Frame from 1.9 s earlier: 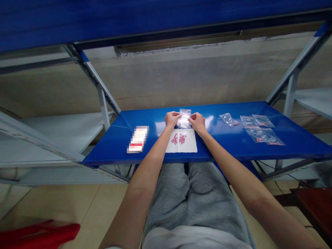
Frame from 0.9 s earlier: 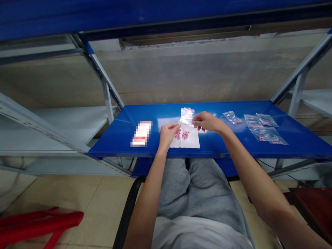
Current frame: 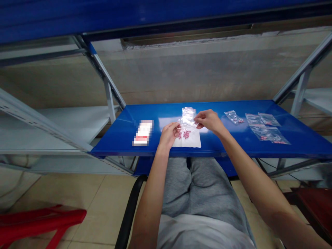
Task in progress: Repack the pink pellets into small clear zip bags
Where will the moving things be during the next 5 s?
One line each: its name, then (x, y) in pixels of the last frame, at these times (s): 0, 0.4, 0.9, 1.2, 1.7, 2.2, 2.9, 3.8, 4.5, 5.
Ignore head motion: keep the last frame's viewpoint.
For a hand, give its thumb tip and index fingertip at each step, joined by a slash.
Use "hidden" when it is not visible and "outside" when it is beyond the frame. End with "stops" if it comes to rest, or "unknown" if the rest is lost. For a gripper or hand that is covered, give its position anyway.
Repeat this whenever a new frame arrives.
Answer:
small clear zip bag: (188, 126) (186, 125) (186, 125) (186, 126) (186, 126) (182, 128) stops
left hand: (180, 123)/(179, 125) (180, 124)/(177, 127) (179, 124)/(178, 127) (178, 125)/(177, 127) (179, 124)/(177, 127) (180, 122)/(178, 125) (177, 130)/(178, 127) stops
right hand: (193, 120)/(194, 122) (191, 119)/(193, 120) (191, 120)/(192, 120) (189, 122)/(193, 120) (191, 121)/(192, 119) (183, 128)/(185, 125) (185, 127)/(185, 126) (187, 128)/(184, 127) stops

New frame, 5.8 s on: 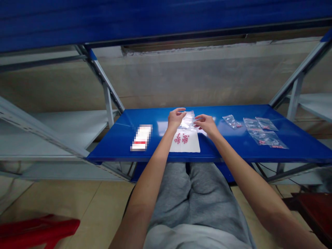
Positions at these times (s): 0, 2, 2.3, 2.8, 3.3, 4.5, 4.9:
small clear zip bag with pink pellets: (232, 122) (232, 122) (230, 122) (225, 124) (199, 146) (192, 144) (192, 144)
left hand: (186, 114)/(185, 111) (169, 135)/(166, 128) (163, 136)/(160, 129) (166, 138)/(165, 130) (195, 141)/(198, 140) (194, 144)/(190, 137) (196, 148)/(191, 139)

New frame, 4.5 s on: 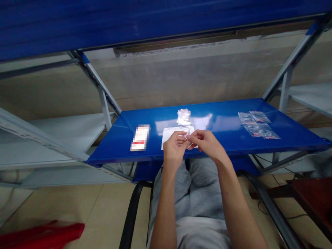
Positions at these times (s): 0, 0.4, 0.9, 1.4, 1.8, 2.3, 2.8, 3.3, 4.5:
small clear zip bag with pink pellets: (189, 140) (189, 140) (188, 141) (188, 139) (186, 139) (188, 136) (191, 133) (189, 136) (193, 133)
left hand: (190, 140)/(186, 133) (192, 143)/(187, 135) (189, 141)/(188, 138) (187, 140)/(189, 142) (179, 138)/(180, 139) (183, 140)/(192, 137) (186, 139)/(187, 132) (182, 136)/(182, 133) (188, 141)/(190, 133)
right hand: (185, 137)/(189, 141) (189, 140)/(190, 142) (190, 140)/(190, 143) (191, 140)/(191, 143) (191, 141)/(192, 145) (192, 137)/(194, 143) (201, 130)/(199, 132) (195, 131)/(195, 132) (200, 129)/(199, 130)

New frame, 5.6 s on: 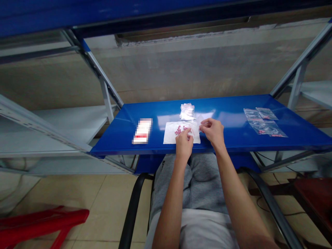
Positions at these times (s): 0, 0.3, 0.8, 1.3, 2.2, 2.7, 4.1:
small clear zip bag with pink pellets: (196, 128) (195, 128) (194, 128) (195, 128) (196, 129) (204, 127) (191, 112)
left hand: (190, 137)/(192, 129) (191, 137)/(192, 129) (189, 134)/(192, 131) (190, 137)/(190, 129) (192, 137)/(193, 131) (192, 135)/(196, 132) (186, 112)/(188, 109)
right hand: (201, 127)/(201, 124) (201, 127)/(198, 123) (198, 129)/(196, 127) (199, 128)/(200, 127) (202, 128)/(201, 124) (205, 125)/(206, 124) (197, 112)/(200, 107)

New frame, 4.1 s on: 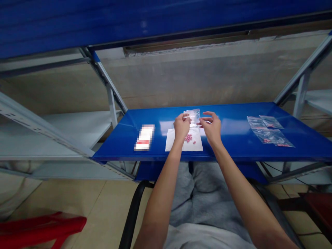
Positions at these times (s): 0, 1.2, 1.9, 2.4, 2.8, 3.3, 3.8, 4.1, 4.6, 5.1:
small clear zip bag with pink pellets: (264, 136) (264, 136) (260, 133) (258, 132) (224, 127) (194, 136) (191, 137) (191, 135) (189, 137) (186, 138)
left hand: (189, 118)/(191, 116) (185, 117)/(185, 116) (183, 131)/(183, 128) (194, 136)/(195, 133) (213, 136)/(210, 132) (192, 139)/(187, 130) (187, 140)/(187, 141) (186, 137)/(184, 138) (190, 143)/(188, 143) (186, 142)/(183, 143)
right hand: (200, 119)/(202, 114) (199, 110)/(197, 108) unknown

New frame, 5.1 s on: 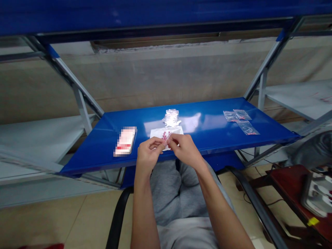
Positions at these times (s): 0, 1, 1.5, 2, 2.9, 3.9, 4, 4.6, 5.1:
small clear zip bag with pink pellets: (167, 139) (169, 140) (171, 135) (172, 138) (179, 129) (178, 129) (179, 129) (178, 128) (176, 128)
left hand: (167, 143)/(165, 144) (168, 141)/(173, 138) (163, 137)/(163, 135) (169, 139)/(165, 136) (172, 133)/(174, 131) stops
right hand: (170, 141)/(171, 149) (173, 145)/(169, 147) (179, 132)/(180, 128) (177, 135)/(178, 135) (186, 126)/(185, 125) (182, 125)/(183, 125) (182, 124)/(183, 126) (180, 131)/(181, 124) (182, 131)/(179, 125)

